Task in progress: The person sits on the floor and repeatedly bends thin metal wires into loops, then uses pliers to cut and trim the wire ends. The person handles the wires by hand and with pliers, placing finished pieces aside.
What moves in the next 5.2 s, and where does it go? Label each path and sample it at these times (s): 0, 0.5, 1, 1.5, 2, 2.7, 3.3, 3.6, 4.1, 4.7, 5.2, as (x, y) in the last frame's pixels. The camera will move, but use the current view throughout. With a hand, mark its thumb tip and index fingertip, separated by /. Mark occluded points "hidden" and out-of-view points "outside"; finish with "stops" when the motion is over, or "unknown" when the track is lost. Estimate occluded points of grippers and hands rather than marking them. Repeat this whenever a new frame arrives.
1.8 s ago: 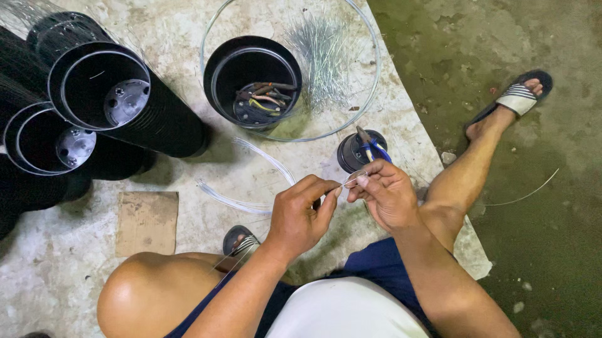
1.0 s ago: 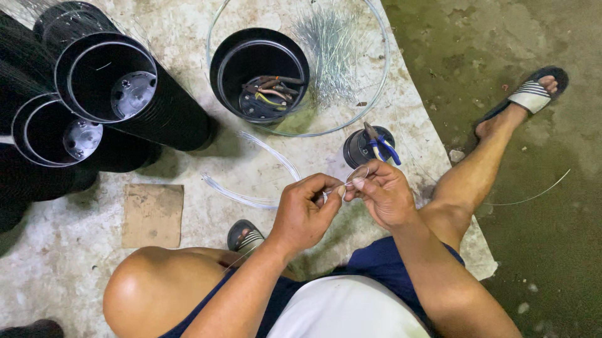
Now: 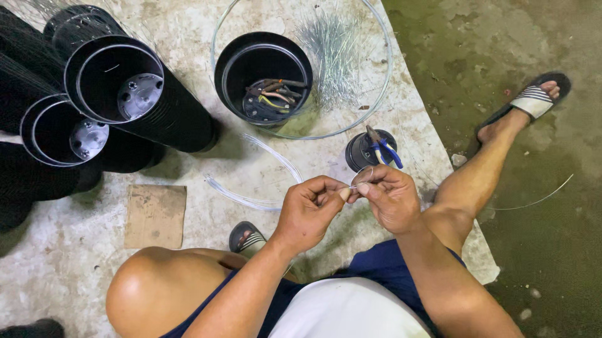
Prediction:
thin silver wire strands twisted into a hanger: (351, 187) (348, 186) (342, 186) (348, 193) (361, 207) (350, 189) (355, 199) (362, 209) (352, 198) (353, 196) (347, 196)
left hand: (347, 194)/(350, 195) (342, 193)/(346, 194) (339, 186)/(340, 187) (345, 199)/(341, 197) (354, 218)/(355, 214) (344, 193)/(345, 187) (349, 206)/(352, 200) (354, 219)/(356, 215) (343, 207)/(348, 197) (345, 203)/(349, 192) (342, 203)/(343, 197)
right hand: (364, 187)/(363, 184) (363, 188)/(361, 185) (347, 193)/(348, 189) (361, 195)/(355, 187) (367, 199)/(365, 203) (360, 195)/(363, 193) (366, 196)/(365, 191) (369, 202)/(368, 205) (365, 205)/(362, 209) (360, 206)/(364, 199) (356, 205)/(356, 197)

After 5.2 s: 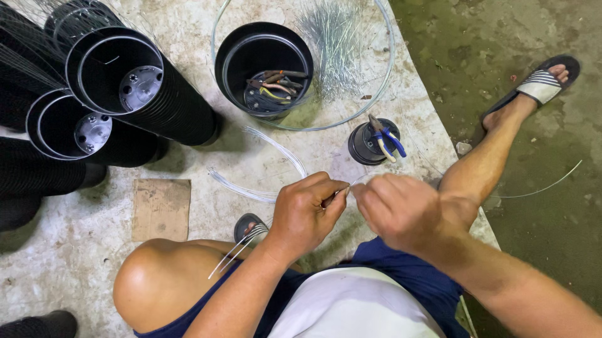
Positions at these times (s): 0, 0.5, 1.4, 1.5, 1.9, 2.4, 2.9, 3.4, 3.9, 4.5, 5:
thin silver wire strands twisted into a hanger: (350, 187) (358, 198) (360, 201) (359, 201) (361, 205) (366, 216) (363, 206) (366, 207) (369, 216) stops
left hand: (345, 194)/(346, 188) (351, 204)/(351, 199) (350, 209)/(355, 203) (350, 210)/(354, 206) (351, 216)/(354, 208) (354, 227)/(357, 219) (359, 210)/(356, 213) (358, 215)/(359, 212) (364, 225)/(357, 222) stops
right hand: (359, 196)/(359, 188) (364, 197)/(363, 198) (384, 210)/(378, 191) (374, 216)/(373, 199) (369, 214)/(369, 202) (369, 223)/(368, 224) (370, 213)/(377, 201) (371, 211)/(376, 204) (373, 217)/(373, 218) (376, 216)/(371, 223) (377, 221)/(375, 224)

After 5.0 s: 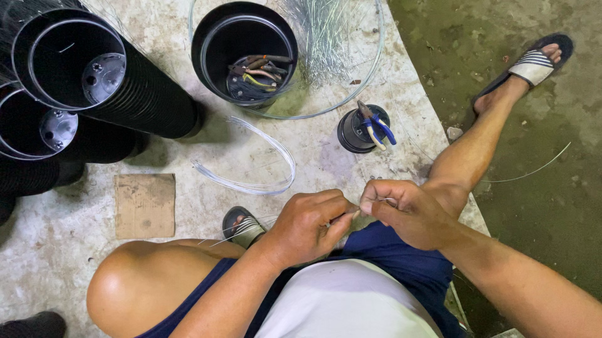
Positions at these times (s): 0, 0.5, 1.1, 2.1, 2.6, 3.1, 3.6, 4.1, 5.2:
thin silver wire strands twisted into a hanger: (358, 209) (365, 210) (378, 192) (340, 159) (332, 150) (337, 130) (343, 134) stops
blue and cream handled pliers: (373, 122) (373, 122) (373, 122) (373, 122) (371, 123) (372, 140) (350, 186) stops
left hand: (351, 218)/(345, 216) (356, 218)/(355, 214) (361, 195)/(362, 184) (337, 177)/(338, 164) (337, 175)/(337, 170) (315, 166)/(313, 160) (316, 171)/(314, 167) (316, 173)/(314, 170) (318, 169)/(321, 175)
right hand: (369, 211)/(367, 214) (375, 215)/(375, 217) (386, 200)/(386, 199) (344, 170)/(336, 173) (371, 146)/(386, 119) (373, 150)/(383, 147) (352, 205)/(354, 207) (349, 206)/(353, 203) (349, 208)/(343, 200)

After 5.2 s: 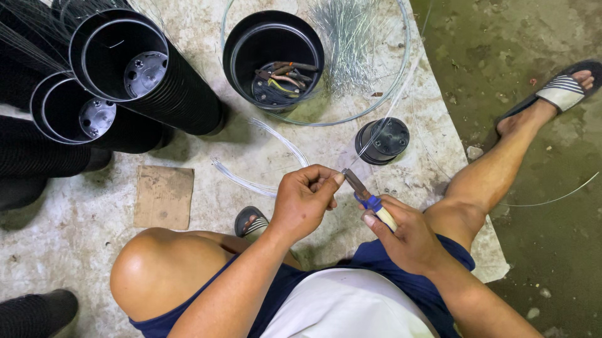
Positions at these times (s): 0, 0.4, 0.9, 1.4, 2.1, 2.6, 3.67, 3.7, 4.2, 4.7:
thin silver wire strands twisted into a hanger: (369, 145) (369, 146) (372, 148) (375, 152) (374, 156) (372, 156) (373, 156) (374, 156) (380, 145) (370, 146)
blue and cream handled pliers: (371, 200) (372, 203) (375, 203) (377, 207) (376, 208) (375, 208) (377, 210) (377, 211) (381, 201) (372, 205)
left hand: (341, 178)/(342, 184) (342, 180)/(345, 185) (344, 181)/(344, 184) (345, 184)/(346, 190) (346, 186)/(347, 192) (345, 187)/(347, 193) (345, 190)/(353, 198) (346, 190)/(354, 198) (357, 198)/(347, 177) (347, 190)/(346, 177)

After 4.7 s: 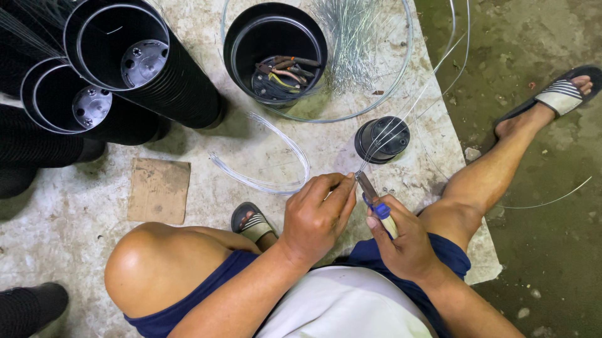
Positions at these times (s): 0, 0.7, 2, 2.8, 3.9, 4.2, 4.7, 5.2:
thin silver wire strands twisted into a hanger: (376, 146) (374, 146) (375, 145) (374, 146) (373, 140) (380, 139) (382, 140) (390, 163)
blue and cream handled pliers: (378, 206) (376, 204) (376, 204) (376, 204) (391, 168) (399, 148) (390, 134) (393, 138)
left hand: (353, 190)/(352, 177) (348, 188)/(350, 172) (339, 198)/(348, 166) (339, 197)/(346, 168) (344, 177)/(346, 172) (347, 179)/(349, 175) (345, 178)/(351, 174) (356, 184)/(361, 187)
right hand: (370, 218)/(369, 217) (368, 222)/(366, 220) (370, 220)/(370, 216) (372, 219)/(375, 214) (385, 184)/(389, 185) (395, 159)/(407, 154) (382, 151)/(398, 134) (375, 187)/(370, 179)

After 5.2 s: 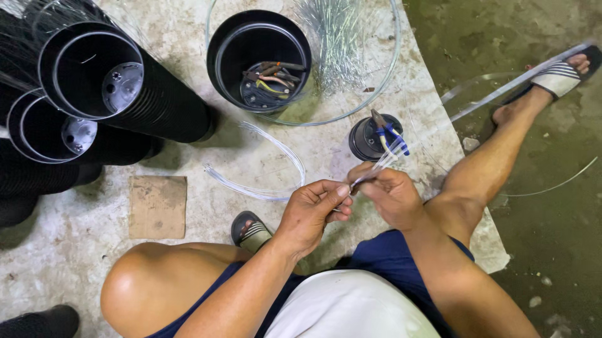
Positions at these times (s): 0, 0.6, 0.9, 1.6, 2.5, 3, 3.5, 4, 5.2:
thin silver wire strands twisted into a hanger: (378, 164) (366, 165) (363, 166) (331, 181) (312, 188) (302, 184) (319, 178) (333, 195) (303, 173)
left hand: (343, 189)/(350, 191) (350, 197)/(353, 195) (349, 197)/(352, 197) (336, 185)/(343, 184) (269, 142)/(281, 138) (259, 139)/(272, 134) (306, 159)/(315, 153) (328, 180)/(341, 186) (279, 145)/(293, 147)
right hand: (365, 190)/(359, 182) (362, 197)/(358, 186) (369, 198)/(365, 174) (350, 211)/(354, 197) (382, 254)/(377, 250) (371, 257)/(366, 254) (379, 243)/(374, 241) (362, 236)/(368, 243) (382, 235)/(372, 221)

